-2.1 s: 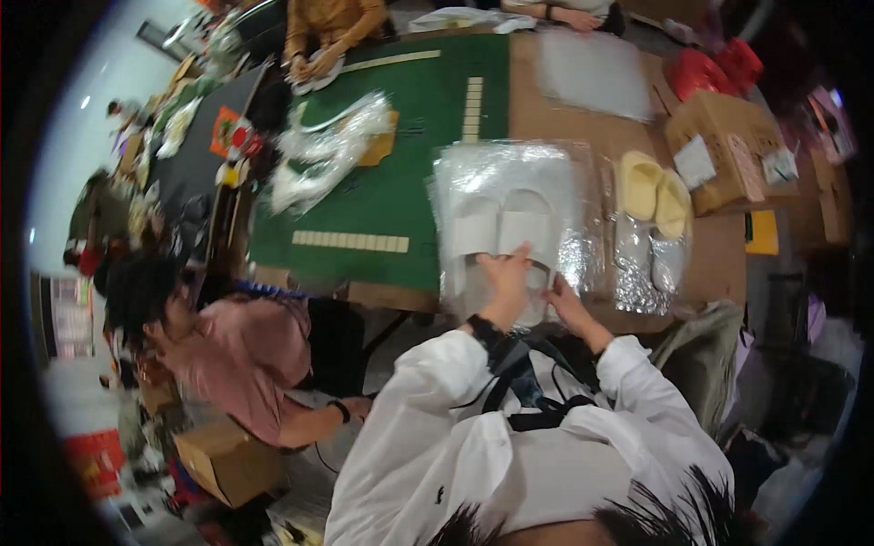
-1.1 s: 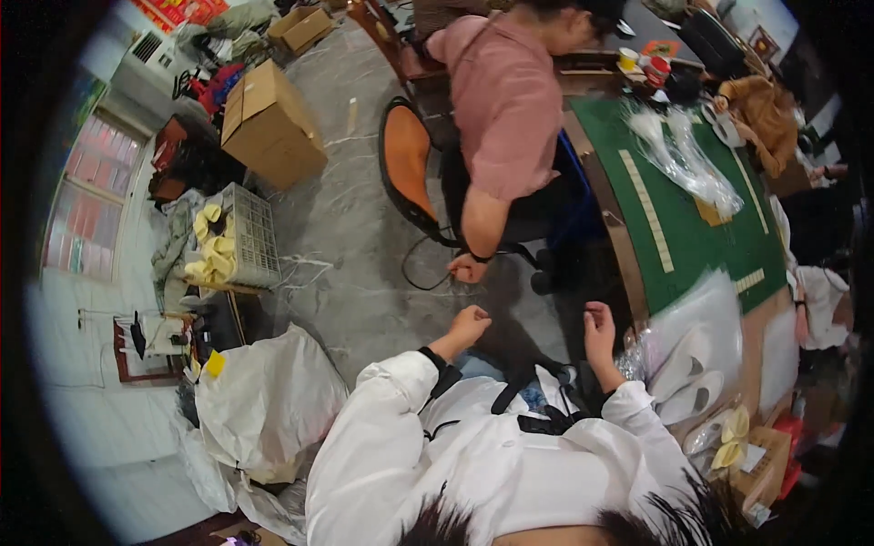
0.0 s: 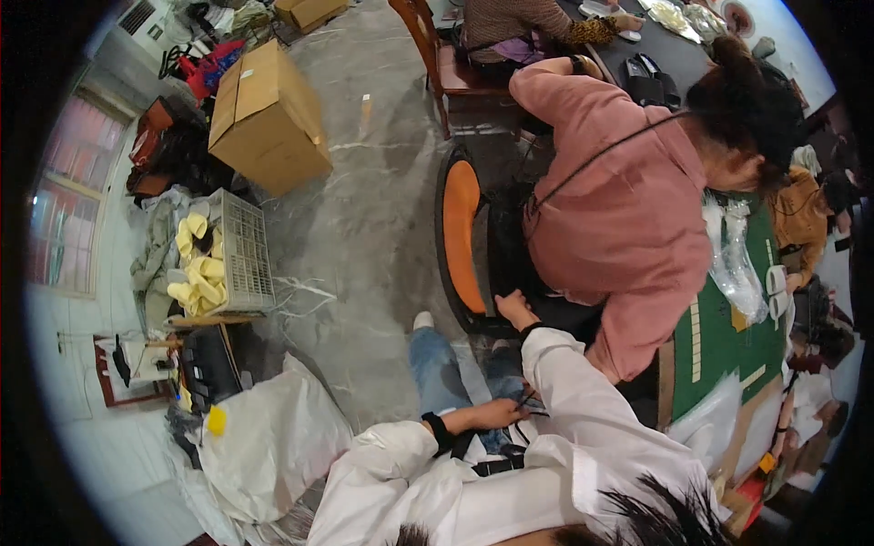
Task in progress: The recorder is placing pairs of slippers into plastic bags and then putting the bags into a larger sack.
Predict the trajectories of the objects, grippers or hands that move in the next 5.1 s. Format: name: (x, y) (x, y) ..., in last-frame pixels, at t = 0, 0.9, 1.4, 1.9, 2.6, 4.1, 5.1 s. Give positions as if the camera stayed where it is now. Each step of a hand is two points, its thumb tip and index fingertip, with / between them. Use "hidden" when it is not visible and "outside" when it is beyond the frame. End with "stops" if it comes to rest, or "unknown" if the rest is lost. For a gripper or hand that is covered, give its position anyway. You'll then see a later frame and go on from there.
black cable: (526, 389) (481, 364) (490, 238) (513, 215) (542, 212) (471, 267) (486, 321)
left hand: (530, 414)/(514, 420) (485, 453)/(499, 451) (452, 378)/(469, 378) (512, 185)/(511, 191) (475, 157)/(468, 161) (443, 232)/(456, 225) (421, 277)/(425, 276)
right hand: (495, 297)/(514, 292) (476, 280)/(486, 281) (498, 235)/(491, 237) (519, 255)/(511, 253) (542, 238)/(530, 238) (481, 319)/(476, 348) (516, 343)/(510, 354)

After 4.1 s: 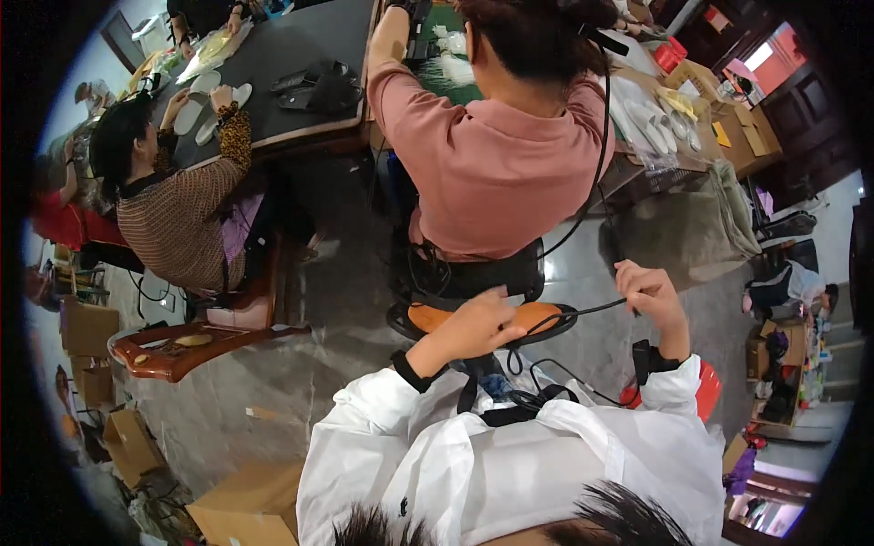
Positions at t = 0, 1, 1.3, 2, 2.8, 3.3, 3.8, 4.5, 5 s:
black cable: (587, 310) (566, 301) (547, 317) (545, 326) (556, 293) (562, 279) (567, 269) (570, 268) (564, 249)
left hand: (525, 336)/(509, 324) (526, 359)/(521, 355) (500, 369)/(498, 363) (490, 375)/(495, 368) (535, 343)/(543, 328) (427, 312)/(428, 303) (470, 320)/(472, 307) (510, 305)/(509, 303) (514, 327)/(512, 327)
right hand: (633, 302)/(638, 307) (572, 275)/(578, 281) (552, 292)/(558, 295) (551, 312)/(555, 311) (538, 334)/(532, 347) (561, 278)/(563, 284) (546, 294)/(553, 299) (534, 290)/(529, 296) (554, 262)/(557, 260)

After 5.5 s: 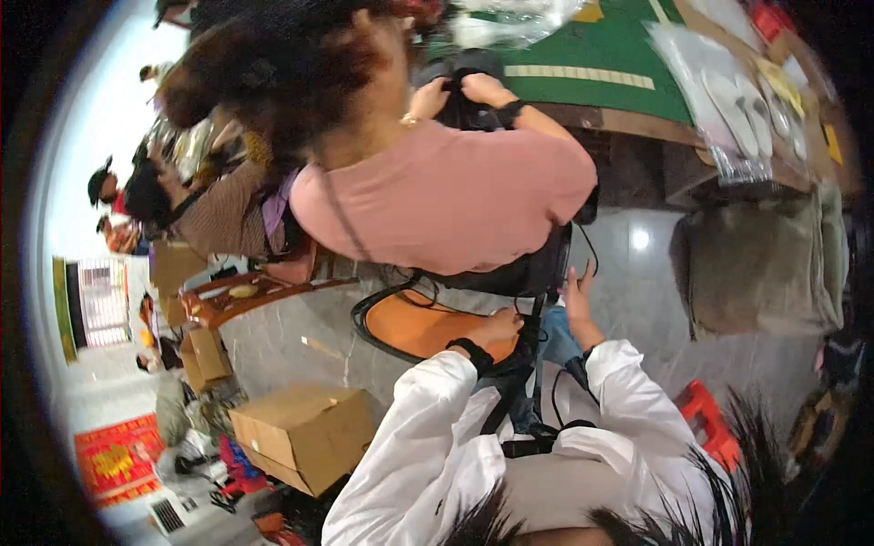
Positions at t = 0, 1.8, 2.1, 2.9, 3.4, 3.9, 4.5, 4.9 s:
black cable: (591, 254) (608, 262) (595, 253) stops
left hand: (520, 320)/(521, 312) (443, 396)/(453, 386) (465, 398)/(476, 389) (641, 409)/(646, 398) (652, 389)/(651, 374) (637, 392)/(636, 377) (558, 413)/(559, 401) (593, 391)/(595, 380)
right hand: (572, 268)/(592, 258) (595, 258)/(603, 253) (589, 306)/(586, 304) (674, 393)/(672, 391) (684, 348)/(680, 346) (682, 301)/(678, 300) (644, 323)/(644, 324) (659, 344)/(658, 342)

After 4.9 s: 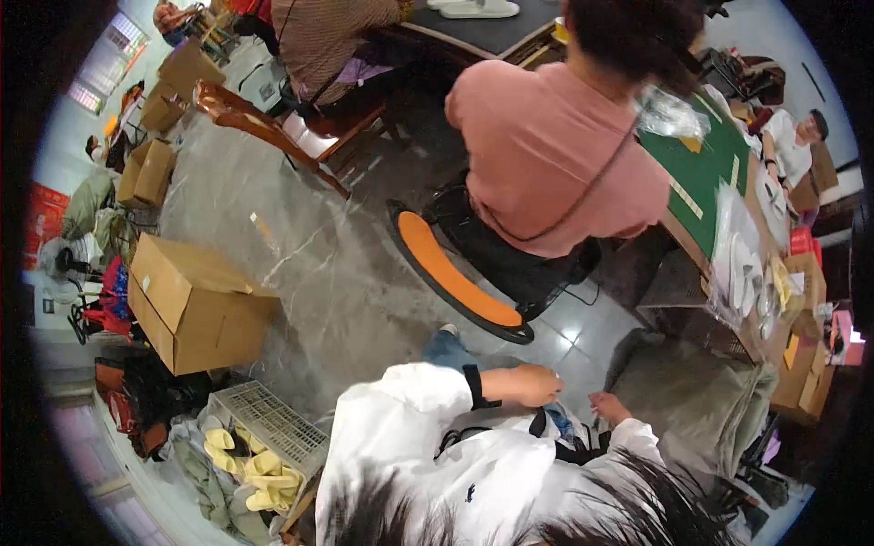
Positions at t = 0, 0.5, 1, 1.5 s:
left hand: (551, 397)/(552, 390) (460, 416)/(457, 413) (455, 394)/(454, 389) (420, 374)/(422, 377)
right hand: (588, 399)/(586, 398) (604, 448)/(597, 446) (613, 369)/(611, 368) (494, 278)/(490, 268)

